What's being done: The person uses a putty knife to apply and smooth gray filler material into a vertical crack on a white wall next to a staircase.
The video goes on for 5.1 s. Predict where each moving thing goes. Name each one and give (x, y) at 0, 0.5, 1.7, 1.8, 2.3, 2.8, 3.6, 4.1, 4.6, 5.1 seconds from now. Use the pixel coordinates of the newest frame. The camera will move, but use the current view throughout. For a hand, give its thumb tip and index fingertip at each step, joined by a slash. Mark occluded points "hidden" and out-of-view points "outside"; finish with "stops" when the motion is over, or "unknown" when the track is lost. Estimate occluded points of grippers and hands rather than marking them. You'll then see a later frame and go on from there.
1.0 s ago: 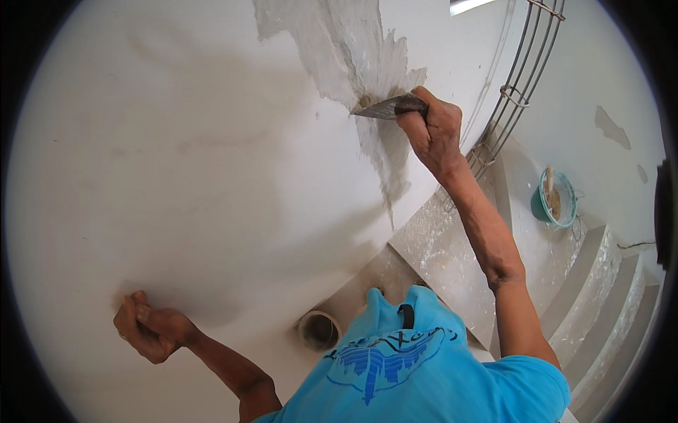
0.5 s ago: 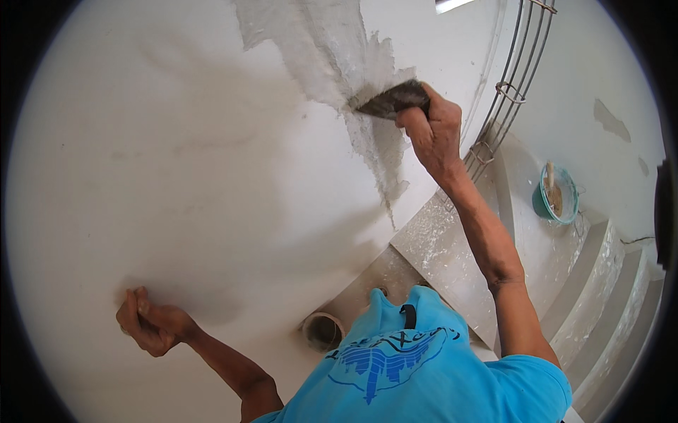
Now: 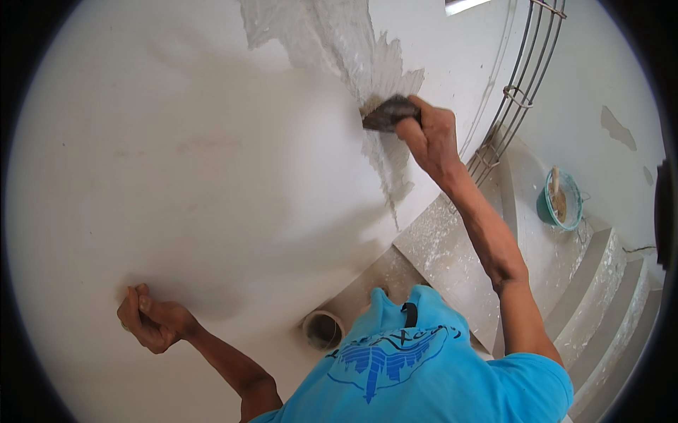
metal putty knife with black and yellow handle: (404, 111) (398, 129) (404, 142) (403, 141) (402, 142) (414, 135) (402, 142) (407, 134) (403, 146) (416, 134)
right hand: (406, 120)/(403, 114) (402, 131)/(400, 128) (407, 144)/(409, 141) (407, 141)/(409, 139) (405, 144)/(407, 142) (412, 144)/(413, 142) (410, 144)/(408, 142) stops

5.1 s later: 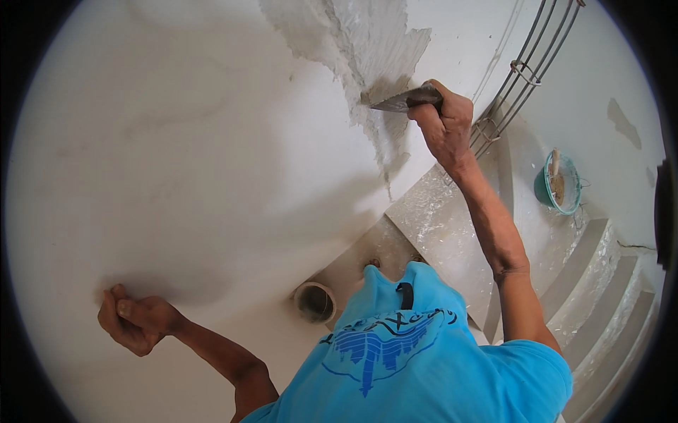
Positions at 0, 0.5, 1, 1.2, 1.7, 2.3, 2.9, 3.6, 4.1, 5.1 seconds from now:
metal putty knife with black and yellow handle: (420, 99) (405, 118) (407, 104) (406, 111) (394, 138) (373, 165) (367, 160) (363, 171) (368, 165) (372, 171)
right hand: (408, 112)/(407, 108) (412, 115)/(412, 115) (414, 110)/(411, 98) (409, 121)/(407, 116) (393, 136)/(388, 145) (374, 155)/(365, 161) (369, 153)/(361, 158) (366, 163)/(357, 170) (369, 155)/(365, 162) (372, 160)/(362, 160)

